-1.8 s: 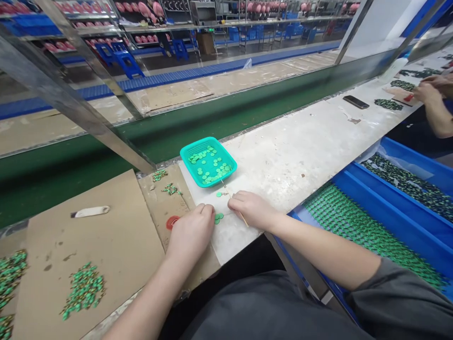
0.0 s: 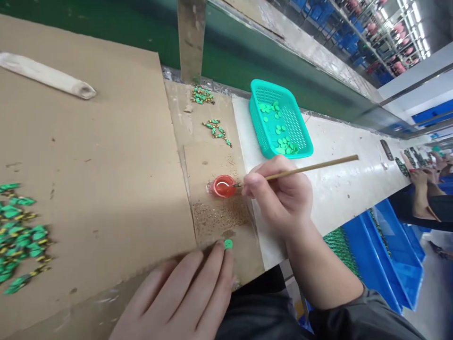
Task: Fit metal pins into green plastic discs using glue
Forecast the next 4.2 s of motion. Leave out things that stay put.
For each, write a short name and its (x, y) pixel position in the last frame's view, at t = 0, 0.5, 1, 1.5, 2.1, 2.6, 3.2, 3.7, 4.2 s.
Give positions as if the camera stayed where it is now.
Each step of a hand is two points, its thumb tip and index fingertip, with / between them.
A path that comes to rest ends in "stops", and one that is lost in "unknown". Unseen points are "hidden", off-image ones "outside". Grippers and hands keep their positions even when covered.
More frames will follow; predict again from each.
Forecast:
thin wooden glue stick with metal tip: (297, 171) (283, 176) (332, 189) (294, 203) (314, 243) (311, 311) (297, 305) (296, 303) (304, 282)
right hand: (242, 178)/(251, 191) (231, 178)/(242, 196) (266, 187)/(266, 200) (254, 200)/(257, 210) (264, 236)/(268, 239) (244, 270)/(241, 270) (244, 260)/(240, 274) (240, 261)/(237, 273) (245, 256)/(243, 266)

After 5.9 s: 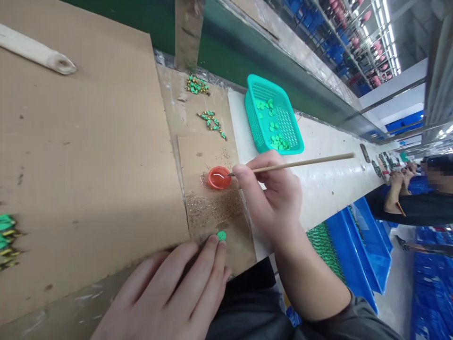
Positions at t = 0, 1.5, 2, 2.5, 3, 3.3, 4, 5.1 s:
thin wooden glue stick with metal tip: (292, 164) (311, 252) (296, 288) (293, 281) (295, 258) (294, 264) (282, 272) (278, 275)
green plastic disc: (222, 236) (222, 235) (223, 235) (223, 236) (223, 236) (223, 236) (231, 241) (237, 269)
left hand: (220, 279)/(226, 260) (214, 286)/(226, 260) (212, 289)/(224, 263) (207, 294)/(225, 270) (208, 289)/(223, 267) (208, 289)/(224, 266) (210, 281)/(224, 266) unknown
right hand: (237, 168)/(241, 181) (248, 233)/(246, 236) (238, 259)/(233, 257) (233, 257)/(230, 259) (245, 243)/(244, 253) (239, 247)/(236, 255) (250, 241)/(238, 236) (256, 261)/(254, 264)

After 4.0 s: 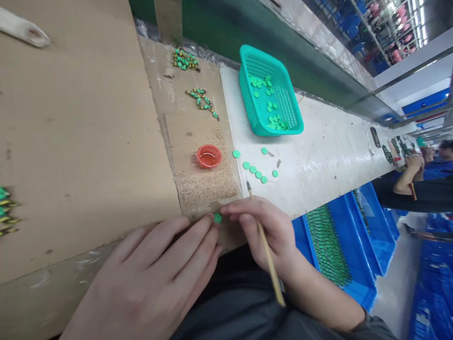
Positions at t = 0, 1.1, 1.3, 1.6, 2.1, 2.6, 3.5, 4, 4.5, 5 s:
thin wooden glue stick with metal tip: (265, 246) (264, 249) (248, 239) (233, 236) (283, 234) (275, 192) (265, 201) (244, 179) (235, 186) (228, 188)
green plastic disc: (217, 218) (220, 243) (224, 233) (218, 223) (214, 219) stops
metal pin with green bead: hidden hidden hidden (148, 285) (218, 227) (219, 220) (223, 219) hidden hidden hidden
right hand: (236, 217)/(222, 213) (240, 236)/(238, 238) (228, 234)/(226, 236) (217, 230)/(208, 231) (284, 217)/(288, 225) (270, 209)/(262, 215) (259, 213)/(249, 214) (227, 216)/(229, 222) (224, 223)/(218, 232) (223, 222)/(222, 232)

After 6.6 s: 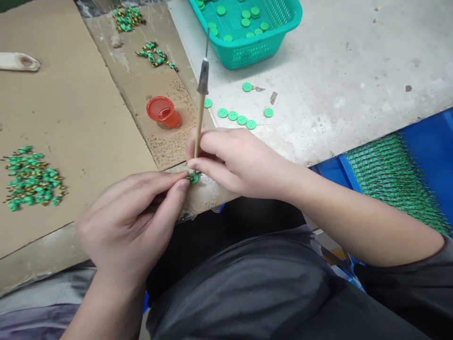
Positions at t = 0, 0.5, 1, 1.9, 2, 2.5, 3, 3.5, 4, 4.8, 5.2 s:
thin wooden glue stick with metal tip: (201, 107) (167, 122) (247, 119) (273, 171) (316, 174) (394, 163) (315, 166) (227, 200) (197, 190) (216, 158) (217, 158)
green plastic disc: (194, 178) (192, 179) (190, 181) (182, 196) (244, 156) (317, 76) (312, 86) stops
metal pin with green bead: (191, 175) (187, 177) (183, 180) (170, 188) (241, 147) (291, 103) (320, 78) stops
left hand: (186, 184)/(191, 176) (185, 184)/(190, 180) (174, 183)/(175, 180) (170, 187)/(173, 188) (246, 138)/(244, 144) (346, 53)/(322, 60) (358, 163)/(290, 163) (219, 188)/(224, 199) (199, 202)/(212, 210) (171, 183)/(170, 165) (174, 183)/(171, 165)
right hand: (184, 164)/(195, 176) (177, 170)/(194, 183) (205, 157)/(208, 167) (240, 192)/(239, 199) (283, 185)/(278, 189) (368, 166)/(356, 173) (300, 197)/(305, 209) (223, 232)/(239, 241) (209, 215)/(204, 193) (234, 172)/(219, 160) (235, 173)/(219, 162)

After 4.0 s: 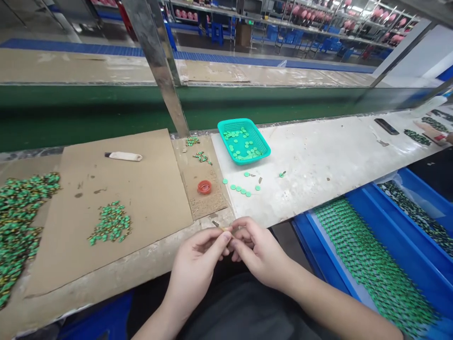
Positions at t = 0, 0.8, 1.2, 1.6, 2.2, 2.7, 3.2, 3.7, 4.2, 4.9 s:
thin wooden glue stick with metal tip: (226, 230) (231, 214) (231, 213) (232, 214) (255, 211) (231, 193) (235, 213) (239, 219) (228, 227) (234, 225)
green plastic disc: (225, 181) (225, 181) (225, 181) (225, 181) (225, 181) (225, 192) (225, 205) (225, 220) (222, 222) (220, 224)
left hand: (232, 234)/(231, 243) (206, 228)/(208, 217) (207, 228)/(208, 217) (207, 228)/(208, 217) (207, 226)/(208, 215) (200, 240)/(208, 235) (194, 245)/(200, 238) (165, 250)/(162, 236) (171, 257)/(171, 245) (191, 235)/(195, 223)
right hand: (230, 246)/(227, 233) (241, 222)/(232, 215) (241, 223)/(231, 216) (242, 224)/(233, 216) (257, 213)/(244, 205) (226, 183)/(220, 189) (225, 219)/(226, 224) (226, 222)/(222, 225) (219, 225)/(216, 227) (224, 227)/(224, 233)

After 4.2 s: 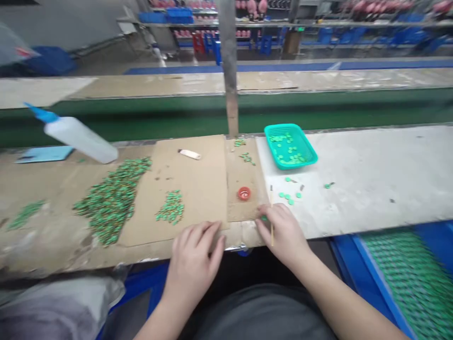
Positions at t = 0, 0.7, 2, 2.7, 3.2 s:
thin wooden glue stick with metal tip: (271, 224) (277, 224) (274, 168) (268, 173) (268, 173)
green plastic disc: (264, 218) (262, 219) (253, 222) stops
left hand: (221, 235)/(223, 225) (238, 222)/(242, 212) (247, 246)/(253, 232) (249, 251)/(253, 232) (248, 247)/(253, 231)
right hand: (263, 219)/(260, 220) (267, 223)/(266, 228) (246, 177)/(252, 184) (242, 181)/(248, 188) (242, 181)/(248, 188)

